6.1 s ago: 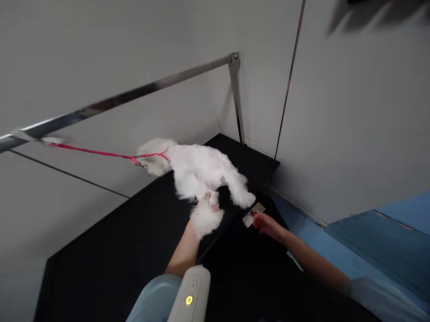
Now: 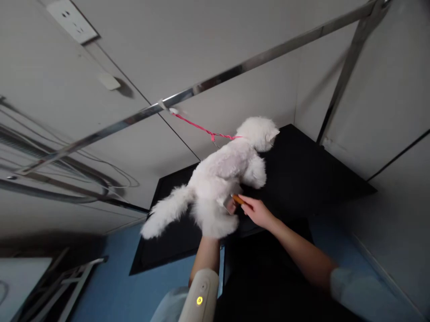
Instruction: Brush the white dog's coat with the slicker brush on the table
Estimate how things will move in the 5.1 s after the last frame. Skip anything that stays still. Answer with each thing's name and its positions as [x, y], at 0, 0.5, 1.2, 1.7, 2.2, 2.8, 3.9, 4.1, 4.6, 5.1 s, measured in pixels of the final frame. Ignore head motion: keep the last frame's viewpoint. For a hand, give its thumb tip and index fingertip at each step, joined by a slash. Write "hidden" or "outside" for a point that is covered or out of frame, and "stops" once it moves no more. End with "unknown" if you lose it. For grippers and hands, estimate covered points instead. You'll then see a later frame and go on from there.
slicker brush with orange handle: [238, 199] [249, 199] [249, 191] [235, 197] [217, 193] [215, 201] [215, 199] [209, 209] [211, 200] [236, 198]
right hand: [244, 210]/[237, 202] [248, 204]/[243, 198] [250, 202]/[246, 196] [241, 202]/[236, 197] [226, 205]/[223, 208] [229, 206]/[226, 207] [224, 209]/[222, 212] [220, 213]/[215, 211] [225, 207]/[221, 207] [234, 206]/[232, 208]

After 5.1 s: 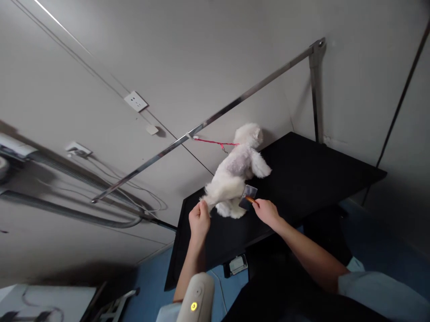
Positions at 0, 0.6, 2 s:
slicker brush with orange handle: [249, 198] [235, 200] [249, 193]

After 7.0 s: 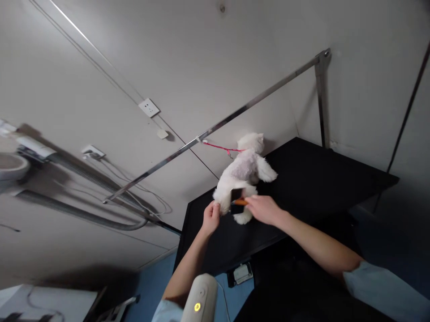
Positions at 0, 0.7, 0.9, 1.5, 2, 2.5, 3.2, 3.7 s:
slicker brush with orange handle: [238, 201] [234, 203] [260, 194] [249, 193] [238, 210] [246, 215] [224, 234] [234, 221]
small white dog: [241, 172] [241, 171] [242, 174] [241, 178] [241, 183] [241, 190] [223, 197] [217, 204]
left hand: [218, 201]/[220, 210] [227, 198]/[225, 207] [225, 197]/[224, 207] [218, 206]/[220, 216] [221, 216]/[220, 228] [216, 221]/[214, 235] [207, 228]/[207, 240] [201, 243]/[207, 254]
right hand: [246, 203]/[245, 203] [247, 206]/[244, 203] [260, 198]/[258, 199] [249, 200]/[246, 200] [248, 213]/[246, 215] [251, 219]/[253, 221] [237, 229]/[236, 226] [236, 225]/[235, 225]

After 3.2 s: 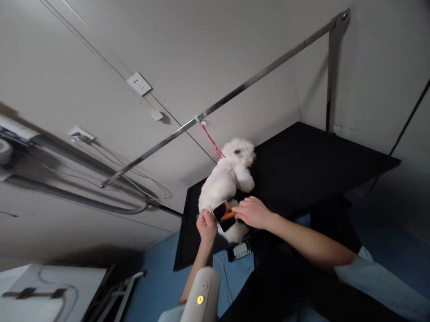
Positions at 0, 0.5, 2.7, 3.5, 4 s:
slicker brush with orange handle: [226, 216] [235, 204] [209, 225] [231, 201] [238, 207]
small white dog: [224, 181] [218, 188] [212, 196] [220, 202] hidden
left hand: [209, 209]/[210, 221] [204, 224]/[209, 234] [183, 246]/[191, 245] [239, 243]/[243, 253] unknown
right hand: [239, 211]/[238, 209] [238, 208]/[237, 207] [224, 223]/[226, 224] [239, 204]/[239, 208] [242, 210]/[243, 215]

